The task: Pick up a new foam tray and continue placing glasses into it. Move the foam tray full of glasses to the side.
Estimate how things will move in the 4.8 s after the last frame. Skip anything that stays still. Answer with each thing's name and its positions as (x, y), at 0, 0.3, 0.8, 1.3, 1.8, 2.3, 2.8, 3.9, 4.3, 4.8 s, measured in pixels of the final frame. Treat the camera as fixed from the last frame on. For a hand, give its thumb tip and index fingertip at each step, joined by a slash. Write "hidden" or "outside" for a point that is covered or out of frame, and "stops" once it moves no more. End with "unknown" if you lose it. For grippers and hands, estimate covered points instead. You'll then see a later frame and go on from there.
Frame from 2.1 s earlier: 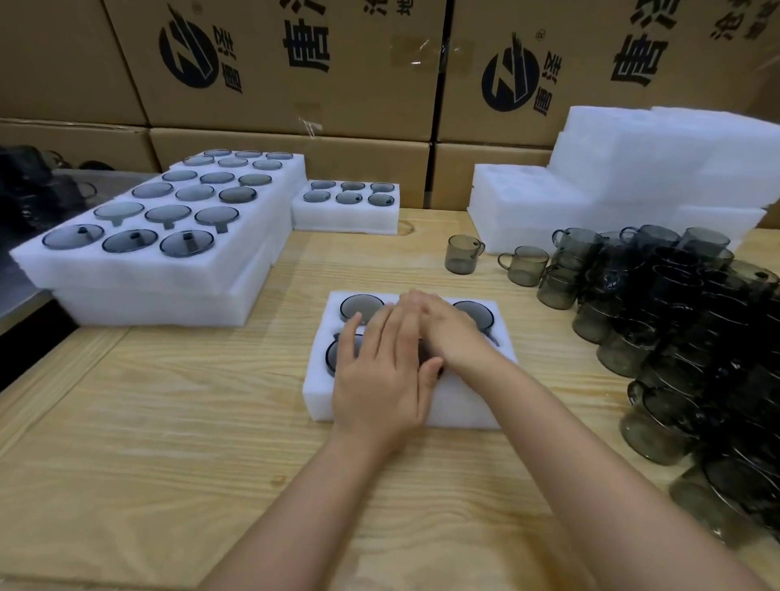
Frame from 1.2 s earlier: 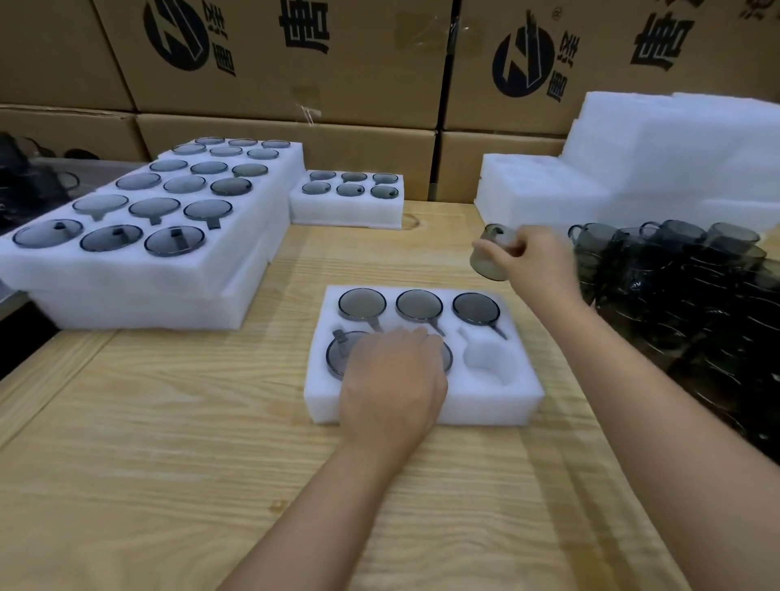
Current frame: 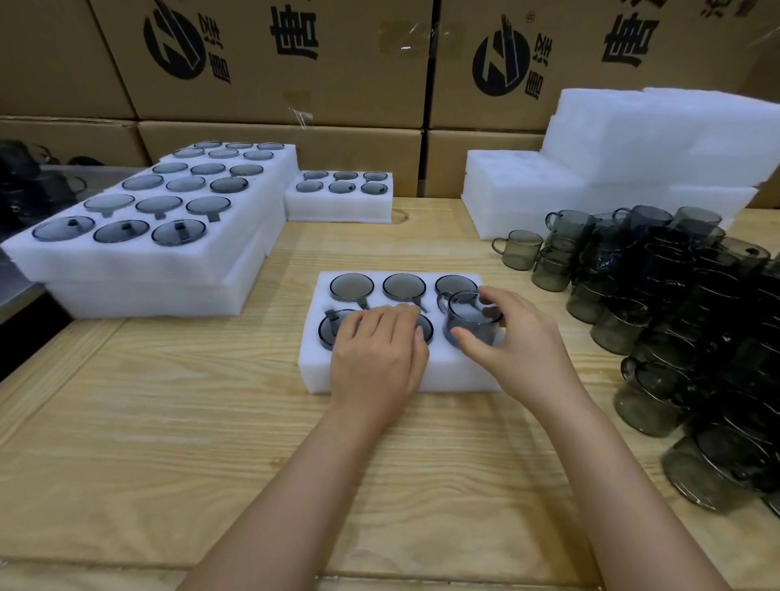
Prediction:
white foam tray: (405, 331) (405, 331) (405, 331) (403, 329) (395, 298) (391, 193) (332, 155) (335, 168) stops
white foam tray: (518, 178) (518, 178) (518, 178) (518, 178) (518, 178) (518, 178) (518, 178) (513, 177) (428, 167) (424, 362)
smoky glass mug: (472, 319) (474, 322) (470, 327) (467, 331) (459, 299) (443, 195) (368, 143) (372, 160) stops
left hand: (409, 326)/(403, 317) (463, 291)/(450, 253) (474, 302)/(471, 278) (295, 319)/(309, 333) (329, 288)/(333, 291) (351, 318)/(357, 311) (354, 313)/(362, 311) (359, 320)/(362, 316) (336, 299)/(341, 291) (348, 332)/(341, 300)
right hand: (454, 330)/(471, 290) (467, 250)/(479, 225) (423, 314)/(426, 266) (491, 320)/(498, 312) (472, 311)/(474, 283) (452, 211)/(450, 209) (375, 147)/(385, 145) (491, 198)/(509, 188) (468, 233)/(470, 217) (493, 416)/(498, 400)

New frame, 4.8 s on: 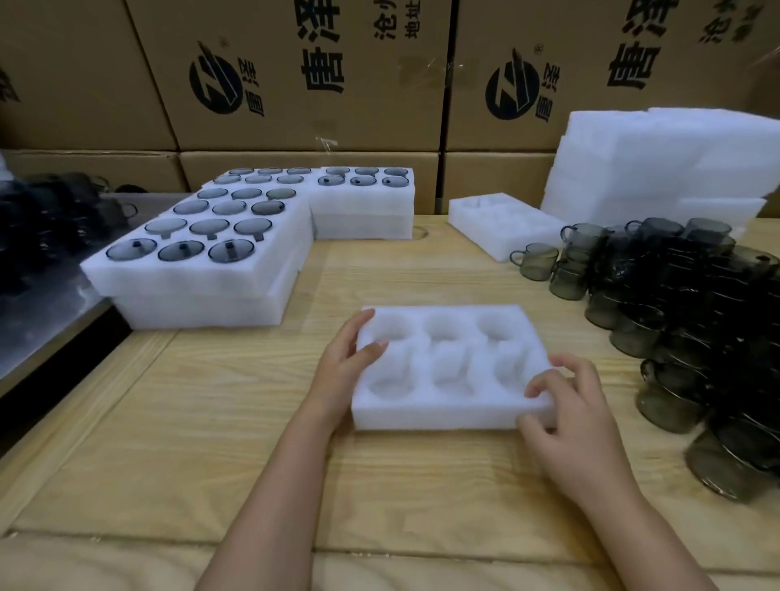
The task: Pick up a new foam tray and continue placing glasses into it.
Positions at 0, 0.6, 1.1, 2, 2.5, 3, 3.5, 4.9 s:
white foam tray: (453, 366) (468, 373) (467, 375) (473, 380) (473, 380) (473, 380) (473, 380) (486, 394)
smoky glass mug: (672, 397) (675, 397) (601, 375) (526, 299) (522, 319) (516, 329) hidden (533, 346)
smoky glass mug: (729, 459) (729, 459) (729, 459) (729, 459) (729, 459) (729, 459) (729, 459) (659, 428)
left hand: (383, 338)/(375, 309) (382, 344)/(381, 313) (385, 355)/(385, 313) (486, 298)/(507, 304) (509, 332)/(506, 294) (497, 327)/(501, 296) (524, 320)/(526, 302) (391, 345)/(386, 323)
right hand: (521, 414)/(526, 398) (633, 400)/(645, 379) (582, 389)/(595, 373) (533, 314)/(535, 304) (527, 320)/(533, 315) (514, 329)/(515, 297) (470, 343)/(472, 300) (635, 443)/(645, 437)

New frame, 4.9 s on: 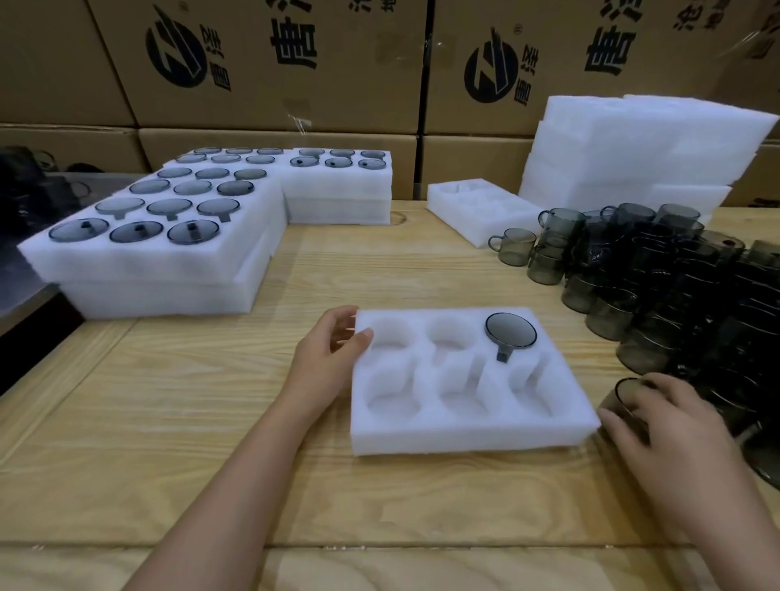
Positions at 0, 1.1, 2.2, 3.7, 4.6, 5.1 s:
smoky glass mug: (634, 408) (448, 308) hidden (450, 330) stops
smoky glass mug: hidden hidden hidden (597, 235) (386, 311) (393, 325)
left hand: (368, 330)/(362, 308) (394, 333)/(391, 289) (460, 302)/(472, 287) (372, 310)/(380, 325) (351, 281)/(381, 281) (374, 307)/(369, 277)
right hand: (611, 424)/(621, 418) (430, 289)/(448, 268) (412, 344)/(400, 296) (606, 247)/(604, 256) (366, 287)/(378, 285) (365, 314)/(359, 281)

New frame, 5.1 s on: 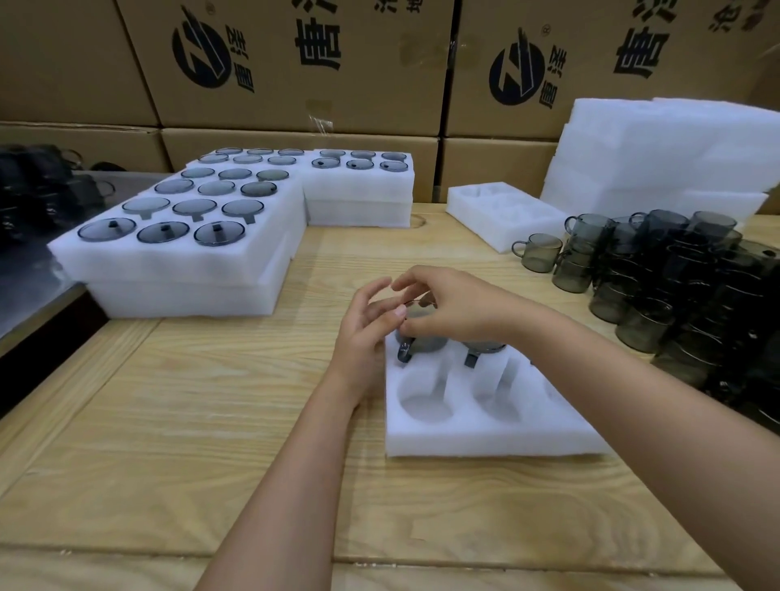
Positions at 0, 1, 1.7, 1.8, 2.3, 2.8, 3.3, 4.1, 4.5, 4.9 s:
white foam tray: (490, 384) (491, 385) (491, 379) (491, 373) (481, 359) (490, 359) (486, 360) (482, 360) stops
smoky glass mug: (549, 335) (549, 335) (538, 324) (533, 317) (522, 306) (530, 307) (540, 309) (540, 309) (540, 309) (530, 307)
smoky glass mug: (483, 345) (483, 345) (478, 326) (474, 322) (466, 312) (475, 310) stops
smoky glass mug: (420, 331) (420, 335) (416, 331) (414, 327) (407, 319) stops
smoky glass mug: (590, 233) (590, 233) (587, 231) (586, 231) (575, 265) (524, 328) (568, 335) (564, 338) (570, 338) (563, 337)
left hand: (403, 313)/(396, 282) (418, 320)/(398, 278) (402, 323)/(403, 293) (397, 321)/(400, 293) (384, 303)/(392, 280) (511, 363)/(508, 296) (511, 373)/(492, 309) (507, 366)/(494, 324) (579, 317)/(559, 287) (599, 299)/(586, 273)
right hand: (394, 320)/(387, 286) (455, 269)/(444, 253) (585, 237)/(590, 232) (590, 236)/(594, 234) (585, 252)/(587, 252) (503, 326)/(502, 321) (534, 326)/(554, 291) (516, 346)/(555, 320) (530, 341)/(549, 324) (511, 318)/(510, 290)

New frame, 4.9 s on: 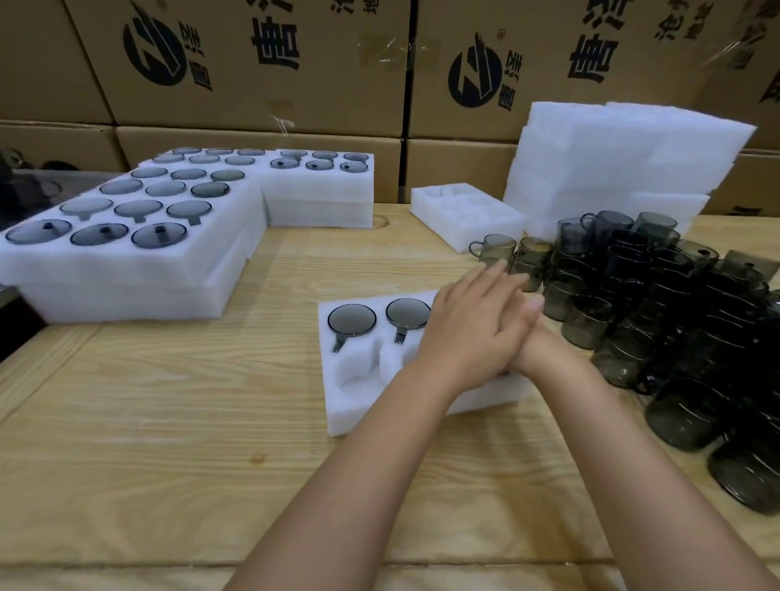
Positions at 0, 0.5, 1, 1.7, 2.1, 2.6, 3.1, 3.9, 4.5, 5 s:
white foam tray: (420, 362) (418, 355) (406, 331) stops
smoky glass mug: (460, 307) (458, 305) (453, 293) (447, 289) stops
smoky glass mug: (408, 314) (408, 311) (401, 294) (395, 289) stops
smoky glass mug: (351, 320) (352, 316) (349, 292) stops
smoky glass mug: (489, 336) (478, 335) (467, 334) (456, 329) stops
smoky glass mug: (623, 357) (623, 357) (627, 348) (546, 352) (406, 295) (414, 315) (413, 330) (402, 326) stops
left hand: (529, 298)/(522, 273) (487, 342)/(459, 322) (445, 337)/(423, 332) (431, 342)/(438, 323) (431, 333)/(393, 280) (427, 340)/(385, 309) (417, 337)/(396, 299) (434, 339)/(374, 291) (432, 369)/(392, 305) (439, 355)/(394, 287)
right hand: (454, 317)/(457, 290) (455, 327)/(453, 305) (585, 342)/(610, 325) (538, 359)/(544, 358) (410, 311)/(417, 310) (402, 323)/(416, 278) (401, 328)/(409, 290) (388, 248)/(396, 245) (375, 329)/(374, 277) (455, 274)/(451, 253)

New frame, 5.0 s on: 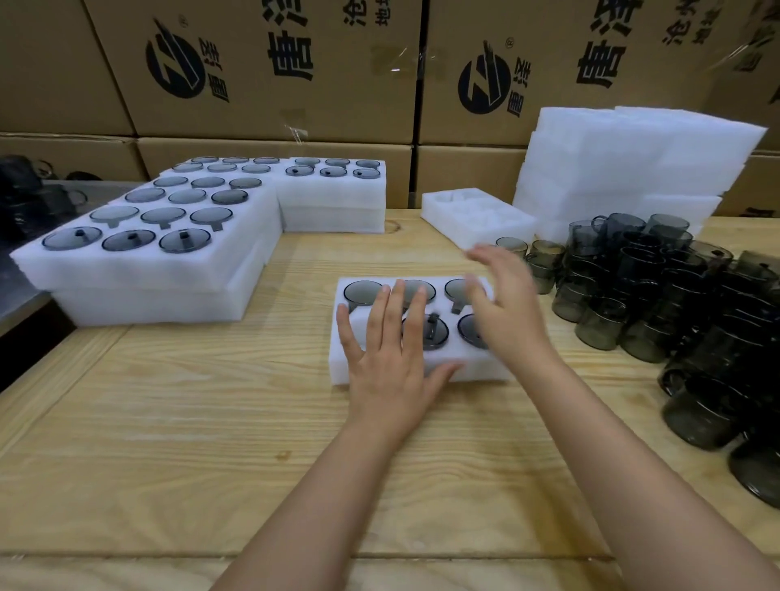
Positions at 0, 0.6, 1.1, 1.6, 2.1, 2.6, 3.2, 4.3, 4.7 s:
white foam tray: (424, 330) (424, 330) (424, 330) (424, 330) (424, 330) (424, 330) (424, 330) (402, 305) (359, 259)
smoky glass mug: (461, 291) (461, 291) (461, 291) (461, 291) (461, 291) (461, 291) (461, 291) (447, 276) (401, 238)
smoky glass mug: (417, 292) (417, 292) (417, 292) (417, 292) (417, 292) (417, 292) (417, 292) (399, 275) (360, 236)
smoky glass mug: (363, 292) (363, 292) (363, 292) (363, 292) (363, 292) (363, 292) hidden (350, 274) (320, 234)
smoky glass mug: (474, 330) (474, 330) (474, 330) (474, 330) (474, 330) (474, 330) (474, 330) (450, 303) (400, 255)
smoky glass mug: (602, 322) (563, 324) (522, 294) (363, 311) (355, 314) (361, 318) (350, 339) (347, 311) (316, 260)
smoky glass mug: (428, 331) (428, 331) (428, 331) (428, 331) (428, 331) (428, 331) (428, 331) (406, 307) (358, 256)
left hand: (456, 354)/(412, 288) (455, 350)/(413, 295) (470, 348)/(422, 288) (390, 315)/(366, 279) (383, 321)/(361, 280) (384, 336)/(358, 298) (382, 341)/(314, 267) (403, 355)/(402, 299) (395, 343)/(368, 295)
right hand: (471, 275)/(466, 255) (553, 324)/(557, 313) (517, 306)/(523, 306) (357, 313)/(363, 261) (350, 306)/(349, 281) (349, 323)/(360, 280) (320, 292)/(332, 274) (413, 347)/(430, 291) (370, 290)/(385, 248)

